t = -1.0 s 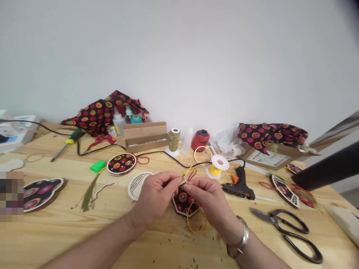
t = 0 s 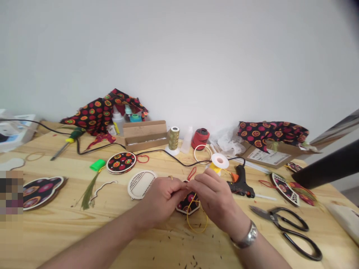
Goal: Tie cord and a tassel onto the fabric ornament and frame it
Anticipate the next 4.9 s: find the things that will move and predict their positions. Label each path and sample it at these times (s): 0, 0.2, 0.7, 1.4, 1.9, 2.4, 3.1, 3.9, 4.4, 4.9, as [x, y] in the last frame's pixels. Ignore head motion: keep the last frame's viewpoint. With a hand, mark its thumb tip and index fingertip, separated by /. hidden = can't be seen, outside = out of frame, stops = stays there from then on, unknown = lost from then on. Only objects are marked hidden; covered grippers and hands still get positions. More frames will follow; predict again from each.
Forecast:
small olive tassel with yellow cord: [188, 186] [195, 192] [187, 179] [183, 176] [186, 182] [191, 184] [185, 177] [190, 189] [188, 180] [187, 179]
left hand: [189, 189]/[193, 197] [191, 194]/[197, 200] [182, 179]/[187, 184] [180, 177]/[183, 185] [184, 182]/[188, 191] [189, 188]/[188, 199] [182, 178]/[183, 187] [190, 192]/[192, 202] [186, 182]/[186, 191] [185, 179]/[185, 190]
right hand: [194, 187]/[185, 190] [193, 184]/[191, 190] [186, 184]/[185, 189] [184, 183]/[178, 188] [192, 190]/[186, 192] [191, 182]/[189, 187] [189, 187]/[182, 195] [195, 188]/[191, 194] [190, 182]/[188, 188] [190, 189]/[184, 196]

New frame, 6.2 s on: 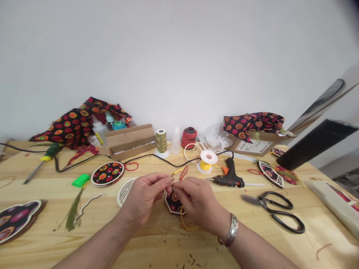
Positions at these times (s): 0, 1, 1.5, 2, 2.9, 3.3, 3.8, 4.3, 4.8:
black-handled scissors: [270, 208] [267, 205] [269, 207] [268, 212] [214, 197] [224, 182] [201, 202] [190, 201] [246, 202]
small olive tassel with yellow cord: [173, 177] [159, 170] [158, 174] [159, 176] [155, 174] stops
left hand: [173, 178]/[173, 184] [162, 168]/[164, 166] [160, 171]/[164, 167] [162, 171]/[167, 170] [155, 167]/[155, 165] [156, 167]/[157, 166] [157, 166]/[159, 166] [158, 169]/[162, 168] [157, 168]/[160, 166]
right hand: [178, 189]/[173, 195] [281, 211]/[272, 200] [293, 225]/[272, 201] [258, 220]/[245, 208] [208, 202]/[209, 199] [230, 182]/[216, 179] [204, 208]/[207, 193] [191, 204]/[200, 194] [250, 204]/[244, 199]

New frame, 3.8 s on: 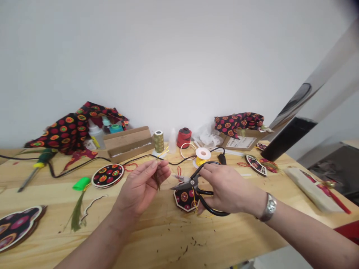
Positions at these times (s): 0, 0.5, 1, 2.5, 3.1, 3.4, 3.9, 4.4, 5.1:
black-handled scissors: [200, 188] [190, 188] [236, 188] [243, 182] stops
small olive tassel with yellow cord: [157, 169] [159, 170] [158, 170] [174, 173] [178, 177] [169, 168] [170, 169] [168, 167] [173, 173]
left hand: [159, 162]/[161, 162] [161, 164]/[164, 164] [160, 164]/[162, 162] [175, 176]/[176, 177] [177, 179]/[177, 185] [171, 170]/[170, 176] [171, 171]/[172, 177] [170, 169]/[168, 177] [174, 174]/[173, 182]
right hand: [202, 196]/[203, 183] [191, 194]/[198, 185] [239, 190]/[235, 187] [172, 195]/[169, 194] [176, 172]/[178, 174] [174, 174]/[175, 177] [173, 181]/[170, 183] [180, 180]/[173, 180] [177, 181]/[171, 184]

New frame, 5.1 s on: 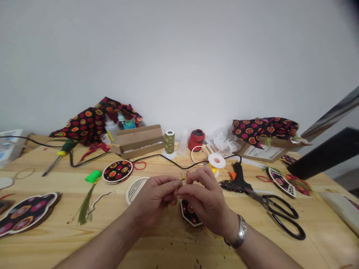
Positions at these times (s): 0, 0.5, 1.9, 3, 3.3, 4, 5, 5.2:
small olive tassel with yellow cord: [182, 181] [182, 183] [183, 190] [182, 192] [182, 183] [183, 187] [185, 186] [187, 188]
left hand: [182, 183]/[181, 191] [182, 184]/[181, 191] [188, 194]/[182, 202] [187, 195]/[181, 203] [180, 185]/[175, 193] [184, 185]/[180, 194] [184, 187]/[182, 195] [186, 191]/[187, 198]
right hand: [185, 191]/[178, 194] [185, 189]/[187, 192] [186, 188]/[186, 196] [184, 188]/[185, 195] [192, 178]/[187, 177] [182, 189]/[182, 192] [187, 190]/[189, 196] [190, 193]/[193, 199]

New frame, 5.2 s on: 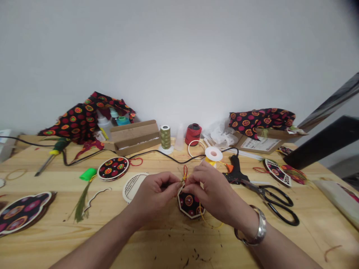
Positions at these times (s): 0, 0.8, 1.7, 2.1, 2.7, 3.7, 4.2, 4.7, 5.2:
small olive tassel with yellow cord: [183, 182] [185, 185] [185, 187] [183, 186] [180, 186] [178, 176] [177, 171] stops
left hand: [181, 185]/[182, 192] [184, 189]/[187, 195] [182, 188]/[185, 195] [183, 188]/[187, 192] [184, 186]/[188, 191] [179, 177]/[178, 183] [178, 174]/[176, 183] [178, 174]/[173, 184] [176, 173]/[173, 183]
right hand: [185, 187]/[189, 193] [189, 188]/[191, 195] [187, 189]/[188, 196] [183, 187]/[187, 191] [183, 184]/[183, 186] [166, 217]/[161, 225] [193, 169]/[185, 171] [182, 181]/[174, 186] [198, 164]/[191, 166]

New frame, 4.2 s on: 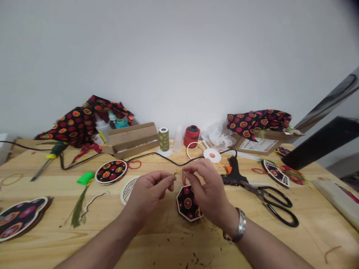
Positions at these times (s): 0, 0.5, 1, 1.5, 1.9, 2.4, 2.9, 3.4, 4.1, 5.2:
small olive tassel with yellow cord: [176, 174] [176, 175] [174, 175] [175, 177] [178, 178] [180, 181] [183, 186] [184, 186] [182, 187] [180, 188]
left hand: [176, 176]/[174, 185] [176, 176]/[171, 187] [175, 175]/[171, 186] [175, 179]/[171, 188] [177, 179]/[175, 187] [179, 184]/[178, 192] [181, 188]/[185, 194] [182, 190]/[185, 197] [181, 189]/[186, 193] [177, 189]/[183, 190]
right hand: [191, 172]/[183, 173] [180, 184]/[172, 189] [196, 166]/[189, 168] [180, 183]/[174, 183] [178, 183]/[178, 189] [183, 184]/[187, 192] [185, 192]/[189, 197] [185, 192]/[189, 199] [183, 189]/[187, 194] [183, 186]/[182, 190]

